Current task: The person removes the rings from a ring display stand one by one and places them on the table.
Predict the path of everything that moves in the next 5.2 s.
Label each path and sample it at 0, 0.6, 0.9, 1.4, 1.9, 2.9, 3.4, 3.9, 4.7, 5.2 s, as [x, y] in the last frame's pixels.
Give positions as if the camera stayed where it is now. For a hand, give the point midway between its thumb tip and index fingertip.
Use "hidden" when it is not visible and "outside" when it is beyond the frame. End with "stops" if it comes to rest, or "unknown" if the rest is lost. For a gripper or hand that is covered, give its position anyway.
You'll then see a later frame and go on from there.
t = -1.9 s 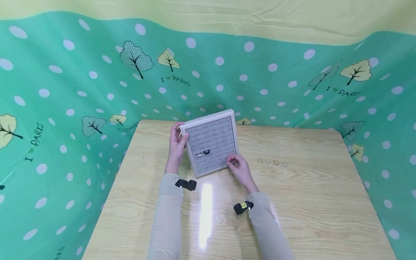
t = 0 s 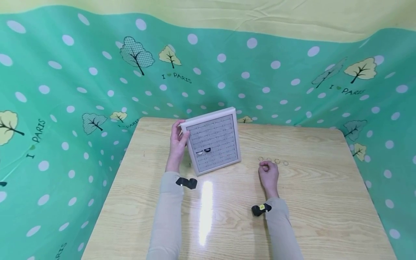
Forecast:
black ring: [207, 149] [207, 149] [207, 149] [207, 149] [207, 149] [206, 150] [207, 151] [208, 152] [219, 159] [232, 162]
right hand: [260, 167] [257, 165] [248, 163] [232, 155] [218, 153] [204, 154] [205, 153] [206, 154] [218, 163] [231, 166]

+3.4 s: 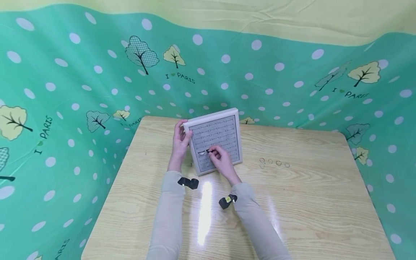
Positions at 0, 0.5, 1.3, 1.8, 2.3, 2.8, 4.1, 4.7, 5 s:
black ring: [209, 151] [210, 152] [222, 159] [234, 163] [244, 163] [251, 167] [270, 166] stops
right hand: [207, 153] [208, 154] [220, 163] [233, 166] [243, 167] [249, 170] [270, 169] stops

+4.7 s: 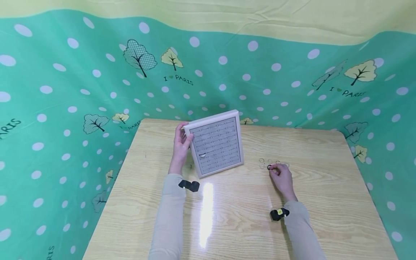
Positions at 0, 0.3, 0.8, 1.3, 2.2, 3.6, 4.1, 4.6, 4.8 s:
right hand: [270, 171] [269, 170] [261, 167] [244, 167] [221, 163] [200, 158] [201, 160] [204, 163] [207, 163]

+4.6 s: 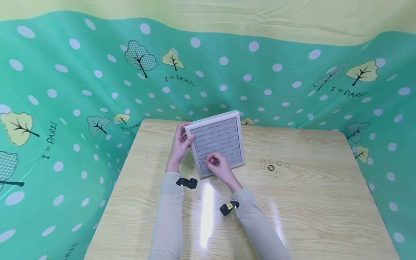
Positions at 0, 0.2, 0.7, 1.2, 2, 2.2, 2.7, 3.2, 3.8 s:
wide silver ring: [206, 160] [209, 160] [217, 160] [230, 161] [252, 163] [256, 165] [270, 167] [279, 170] [279, 169]
right hand: [204, 164] [208, 163] [217, 164] [230, 164] [251, 164] [256, 165] [270, 169] [279, 172] [280, 172]

